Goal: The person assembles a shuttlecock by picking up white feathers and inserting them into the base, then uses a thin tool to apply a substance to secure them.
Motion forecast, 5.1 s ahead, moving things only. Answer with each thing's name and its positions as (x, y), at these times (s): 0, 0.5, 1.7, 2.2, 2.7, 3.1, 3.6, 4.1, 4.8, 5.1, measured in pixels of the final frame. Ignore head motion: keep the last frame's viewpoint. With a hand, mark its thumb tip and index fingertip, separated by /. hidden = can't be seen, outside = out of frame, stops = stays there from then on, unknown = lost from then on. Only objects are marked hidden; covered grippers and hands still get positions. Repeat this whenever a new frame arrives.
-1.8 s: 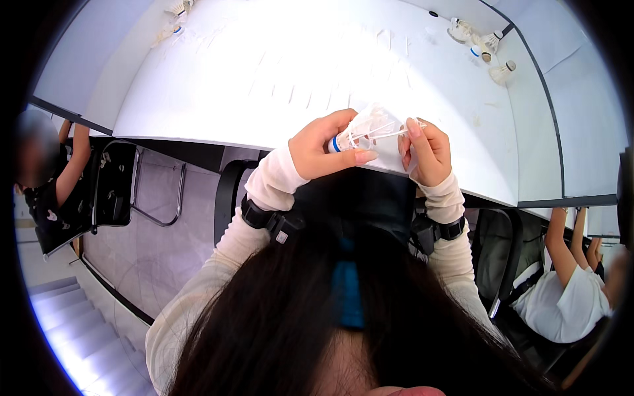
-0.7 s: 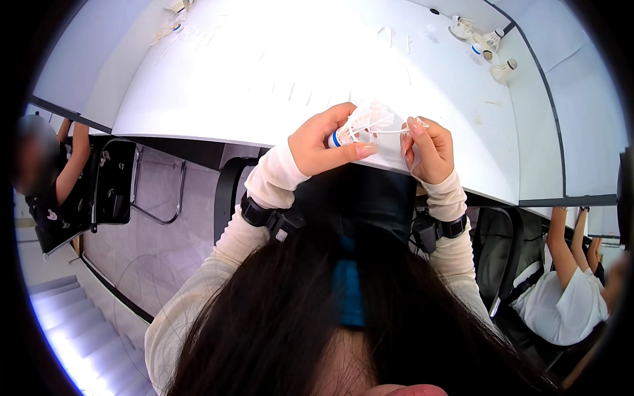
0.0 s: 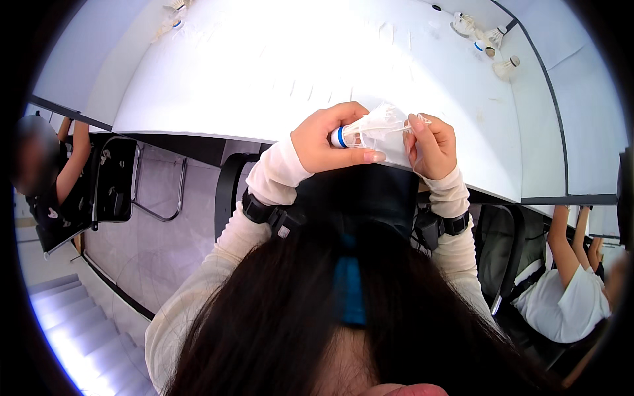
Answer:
white shuttlecock with blue band: (366, 130) (367, 129) (359, 136) (357, 141) (352, 144) (348, 145) (349, 147) (352, 148) (354, 143) (349, 143)
white feather: (405, 127) (397, 130) (385, 141) (379, 148) (374, 151) (371, 153) (372, 154) (376, 149) (376, 143) hidden
left hand: (374, 161)/(372, 131) (370, 157)/(372, 130) (354, 160)/(365, 133) (353, 163)/(368, 134) (345, 168)/(360, 145) (340, 169)/(357, 145) (343, 172)/(354, 154) (348, 176)/(350, 161) (353, 168)/(355, 156) (346, 169)/(353, 153)
right hand: (411, 118)/(407, 147) (419, 122)/(393, 152) (401, 134)/(391, 157) (388, 147)/(389, 158) unknown

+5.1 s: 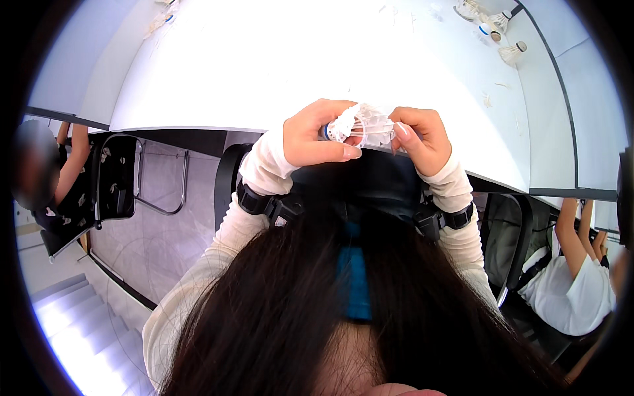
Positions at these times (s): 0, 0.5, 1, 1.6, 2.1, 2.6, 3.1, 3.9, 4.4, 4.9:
white shuttlecock with blue band: (358, 127) (354, 127) (364, 128) (368, 125) (368, 127) (367, 133) (360, 137) (362, 139) (362, 137) (361, 132)
white feather: hidden hidden hidden (358, 83) (358, 83) (358, 83) (358, 83) (358, 83) (381, 88) (388, 87)
left hand: (356, 155)/(362, 138) (352, 156)/(366, 136) (362, 154)/(375, 130) (376, 152)/(377, 135) (378, 151)/(371, 137) (369, 163)/(370, 142) (360, 177)/(361, 152) (369, 177)/(365, 153) (365, 172)/(365, 150) (370, 168)/(363, 149)
right hand: (386, 125)/(388, 139) (383, 133)/(386, 144) (399, 125)/(396, 140) (400, 127)/(402, 142) (392, 131)/(392, 148) (431, 121)/(406, 143) (399, 110)/(392, 106) (378, 122)/(370, 103) (386, 104)/(384, 91) (400, 100)/(397, 95)

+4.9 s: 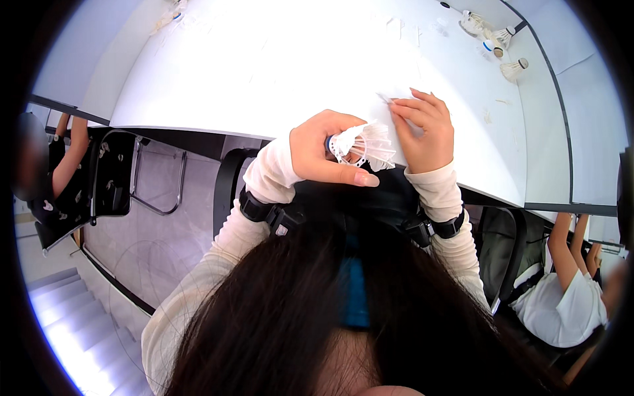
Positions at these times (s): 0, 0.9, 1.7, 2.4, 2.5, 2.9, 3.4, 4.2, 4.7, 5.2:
white shuttlecock with blue band: (359, 146) (359, 125) (349, 124) (349, 138) (350, 140) (360, 144) stops
white feather: (387, 101) (396, 107) (413, 108) (397, 190) (391, 181) (393, 172) (386, 171) (388, 168) (395, 160) (392, 162)
left hand: (366, 181)/(359, 162) (368, 144)/(377, 133) (376, 155)/(383, 136) (368, 173)/(373, 154) (368, 173)/(375, 155) (367, 173)/(366, 157) (370, 169)/(368, 154) (369, 168)/(373, 154) (364, 171)/(373, 153) (366, 170)/(378, 153)
right hand: (399, 114)/(396, 109) (404, 115)/(400, 107) (417, 109)/(415, 105) (387, 187)/(396, 185) (382, 182)/(391, 178) (386, 173)/(386, 169) (389, 174)/(386, 169) (390, 168)/(390, 163) (397, 152)/(405, 161) (388, 154)/(392, 164)

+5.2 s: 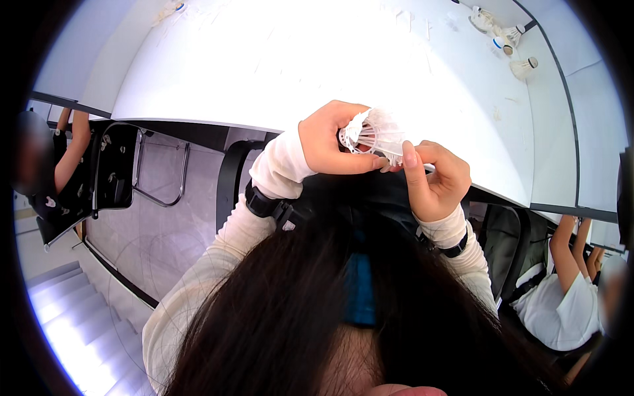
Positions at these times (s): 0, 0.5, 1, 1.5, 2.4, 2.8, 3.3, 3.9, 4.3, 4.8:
white shuttlecock with blue band: (371, 136) (369, 133) (369, 132) (366, 145) (361, 145) (358, 141) stops
left hand: (375, 165)/(388, 149) (375, 163)/(387, 146) (374, 161)/(385, 145) (377, 180)/(378, 156) (376, 176)/(376, 155) (370, 176)/(376, 153) (375, 170)/(380, 144) stops
right hand: (399, 151)/(402, 160) (396, 146)/(397, 158) (391, 145)/(396, 155) (405, 106)/(402, 106) (413, 135)/(410, 116) (389, 107)/(404, 79) stops

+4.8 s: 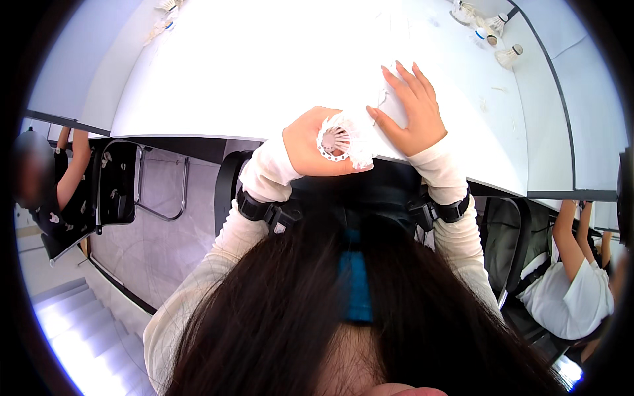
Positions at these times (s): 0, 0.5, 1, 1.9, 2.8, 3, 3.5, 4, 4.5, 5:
white shuttlecock with blue band: (343, 141) (343, 142) (344, 142) (345, 142) (342, 108) (345, 105) (357, 117) (361, 122) (369, 124) (371, 125)
white feather: (381, 101) (382, 103) (383, 101) (383, 101) (397, 92) (403, 92) (414, 102) (417, 127) (414, 123) (407, 117)
left hand: (358, 167)/(361, 142) (359, 166)/(361, 143) (355, 176)/(359, 134) (362, 168)/(365, 145) (357, 134)/(362, 125) (358, 131)/(365, 119) (365, 143)/(367, 101) (365, 142)/(366, 114) (362, 140)/(372, 115) (362, 140)/(374, 114)
right hand: (373, 109)/(384, 78) (373, 112)/(385, 80) (373, 111)/(386, 83) (374, 112)/(389, 84) (390, 99)/(403, 76) (395, 99)/(414, 77) (406, 102)/(412, 98) (406, 120)/(410, 118) (405, 116)/(407, 119) (393, 114)/(399, 118)

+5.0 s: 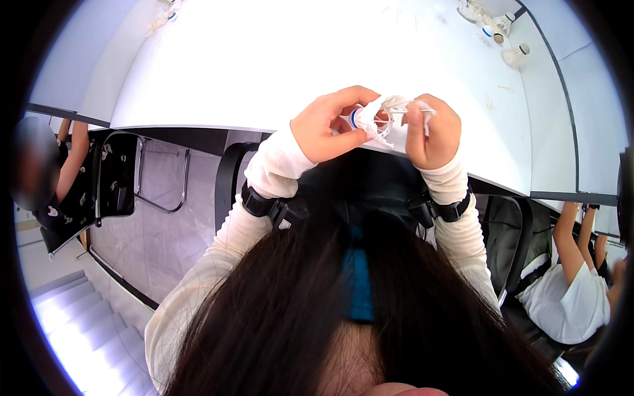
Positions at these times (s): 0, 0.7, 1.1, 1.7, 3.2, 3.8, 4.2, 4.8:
white shuttlecock with blue band: (378, 119) (377, 125) (376, 127) (376, 127) (372, 128) (371, 127) (372, 135) (371, 137)
white feather: (415, 112) (406, 118) (405, 121) (402, 122) (394, 122) (394, 122) hidden hidden
left hand: (369, 133)/(381, 107) (371, 138)/(381, 118) (371, 139)/(380, 119) (375, 143)/(378, 120) (364, 138)/(377, 121) (365, 141)/(372, 119) (369, 143)/(375, 128) (364, 154)/(376, 123)
right hand: (401, 108)/(407, 112) (412, 113)/(417, 115) (408, 114)/(414, 119) (405, 116)/(413, 124) (401, 117)/(404, 125) (400, 124)/(401, 125) (403, 90)/(406, 96) (330, 91)/(311, 71)

